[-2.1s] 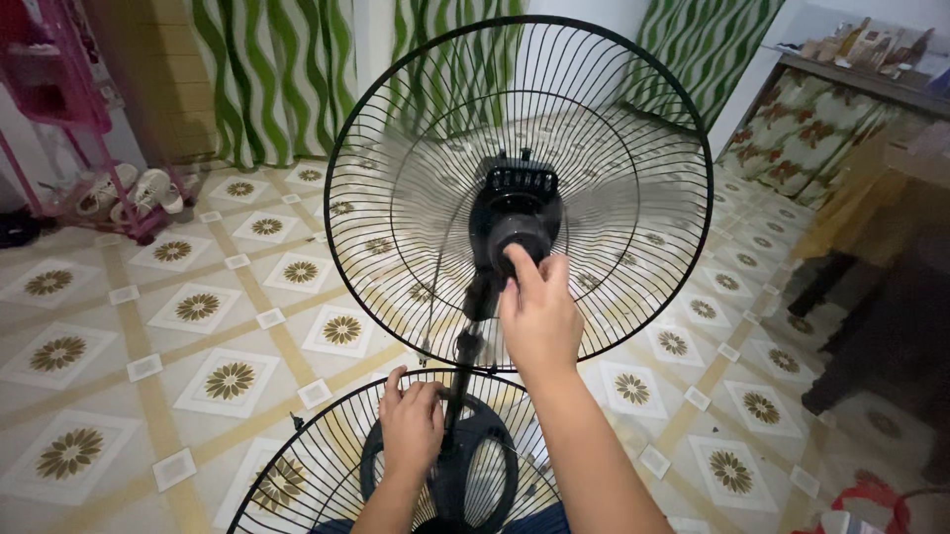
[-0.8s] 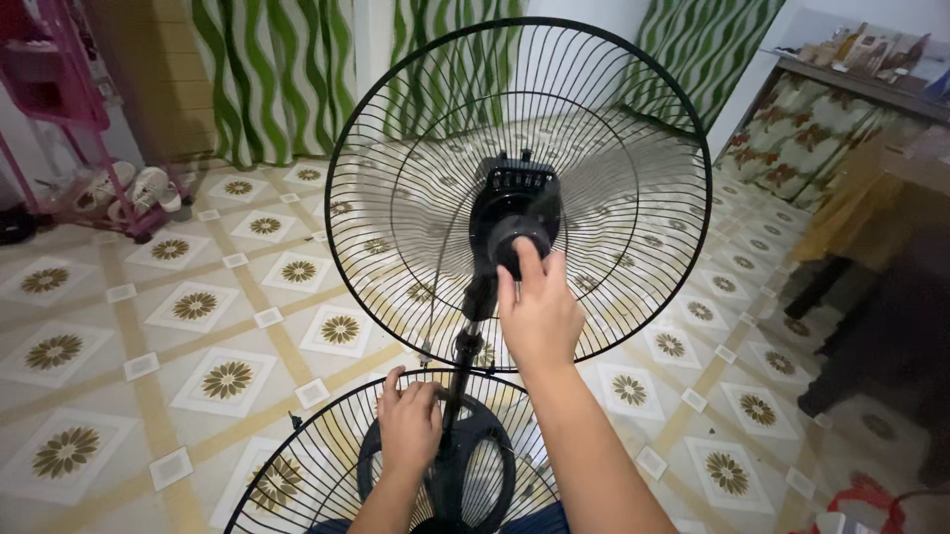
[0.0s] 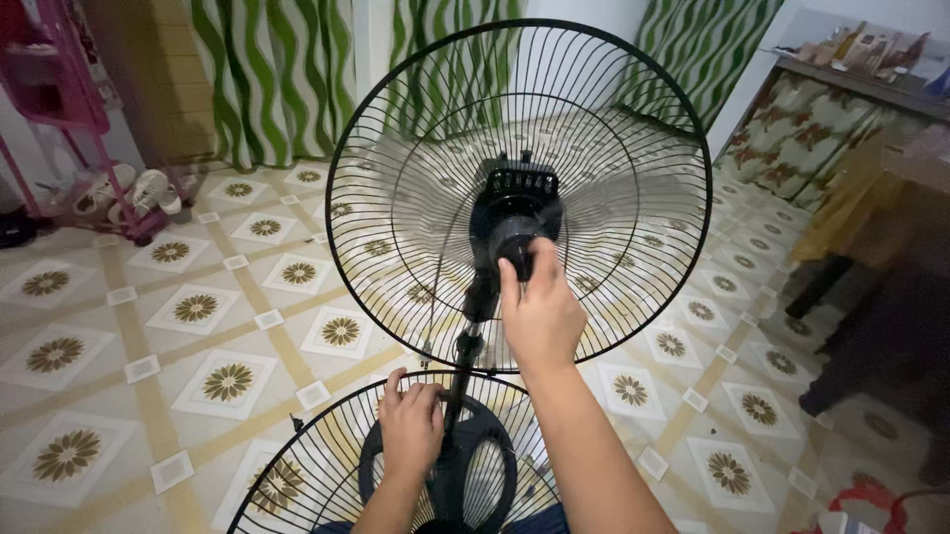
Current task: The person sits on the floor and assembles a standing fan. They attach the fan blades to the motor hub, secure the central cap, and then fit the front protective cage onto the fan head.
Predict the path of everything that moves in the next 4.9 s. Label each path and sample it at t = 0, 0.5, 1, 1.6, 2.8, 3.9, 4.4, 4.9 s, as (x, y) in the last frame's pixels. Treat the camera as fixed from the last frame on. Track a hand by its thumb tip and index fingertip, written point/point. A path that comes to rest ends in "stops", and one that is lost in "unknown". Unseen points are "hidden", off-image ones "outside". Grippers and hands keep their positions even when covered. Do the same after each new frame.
black wire front fan cage: (438, 473) (437, 475) (438, 473) (434, 474) (432, 476) (452, 459) stops
left hand: (435, 404)/(438, 390) (435, 404)/(438, 390) (438, 395)/(429, 368) (438, 370)/(431, 370) stops

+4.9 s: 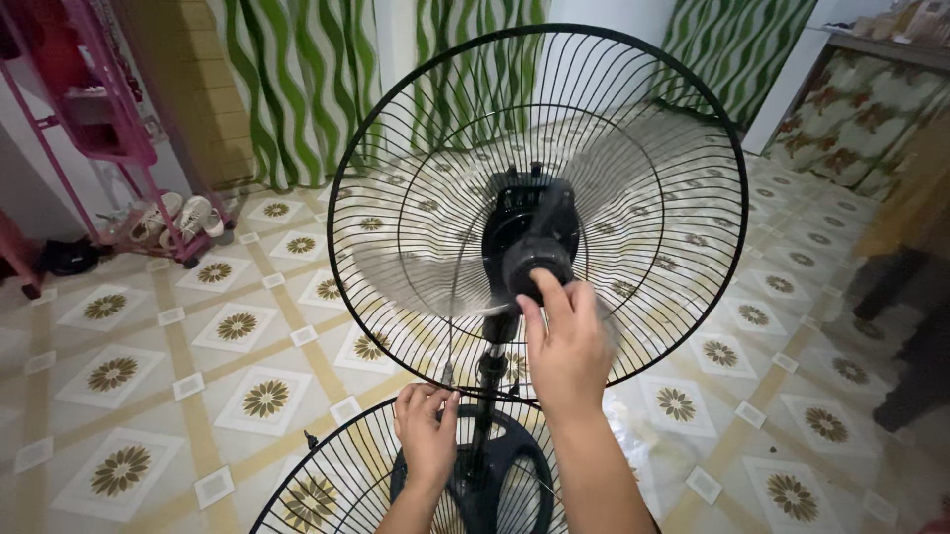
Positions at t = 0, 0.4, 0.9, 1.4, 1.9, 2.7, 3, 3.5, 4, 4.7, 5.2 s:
right hand: (523, 303)/(535, 278) (520, 306)/(536, 276) (525, 304)/(545, 276) (525, 300)/(542, 268) (531, 308)/(539, 271) (527, 303)/(534, 276) (529, 302)/(554, 276) (526, 303)/(550, 275) (528, 304)/(546, 270) (536, 310)/(557, 280) (529, 310)/(545, 281)

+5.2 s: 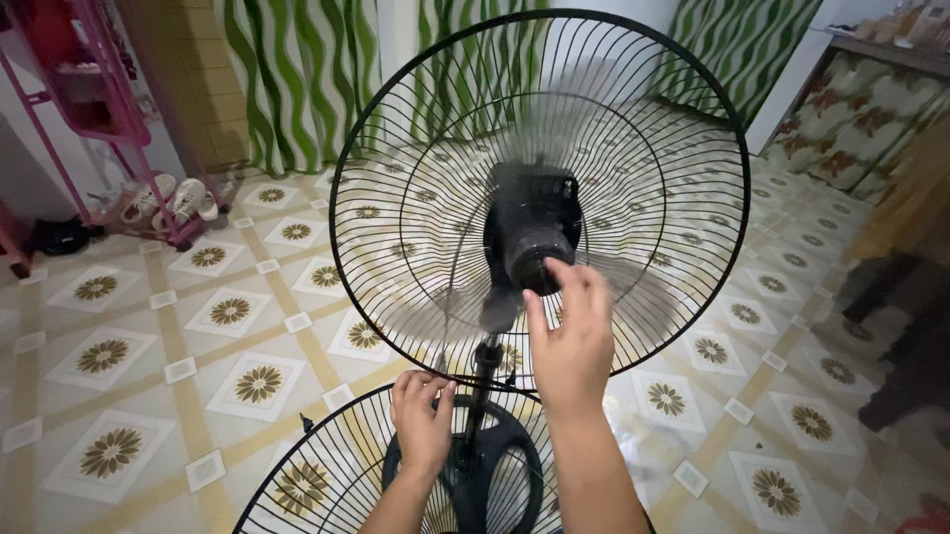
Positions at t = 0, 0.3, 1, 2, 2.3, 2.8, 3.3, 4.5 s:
right hand: (531, 297)/(548, 269) (532, 292)/(558, 268) (529, 294)/(546, 261) (530, 301)/(526, 268) (528, 293)/(556, 262) (533, 293)/(552, 265) (527, 296)/(527, 267) (527, 293)/(557, 266)

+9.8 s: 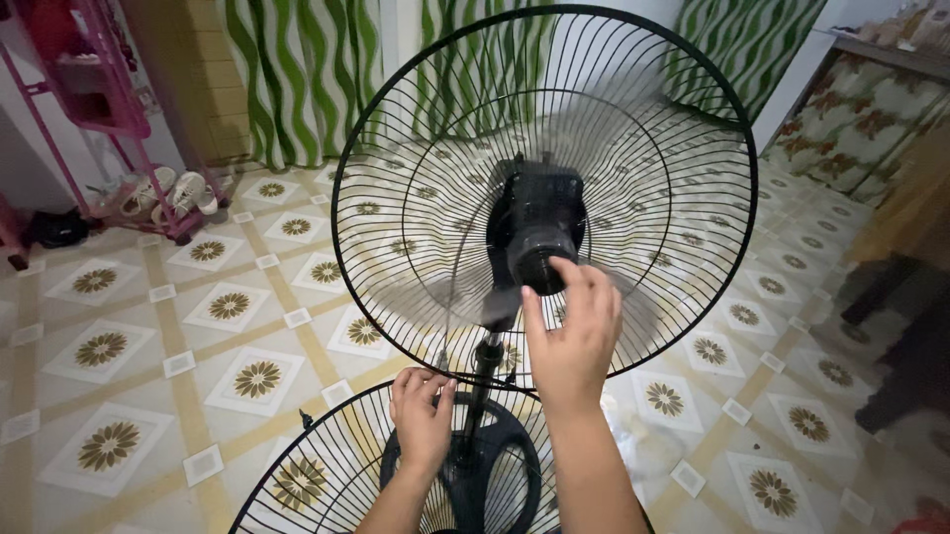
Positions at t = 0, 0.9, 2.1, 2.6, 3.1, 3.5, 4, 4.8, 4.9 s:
right hand: (528, 290)/(554, 263) (523, 295)/(542, 264) (537, 293)/(565, 246) (535, 290)/(546, 247) (589, 278)/(600, 250) (566, 281)/(589, 239) (557, 295)/(584, 256) (540, 292)/(562, 259) (537, 290)/(563, 262)

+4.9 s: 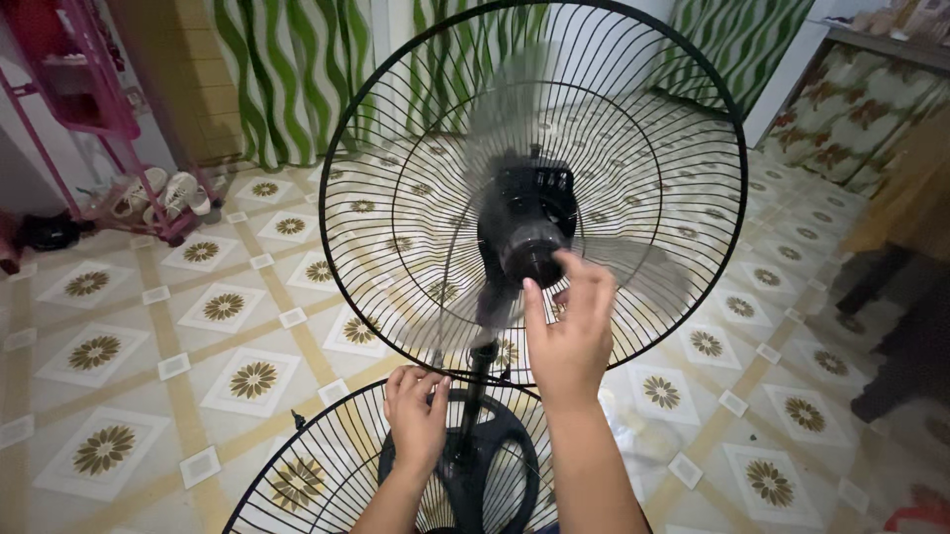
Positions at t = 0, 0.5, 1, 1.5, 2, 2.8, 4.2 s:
right hand: (528, 288)/(554, 259) (529, 286)/(547, 254) (520, 287)/(538, 254) (525, 301)/(515, 265) (529, 289)/(552, 260) (535, 287)/(556, 259) (520, 288)/(546, 260)

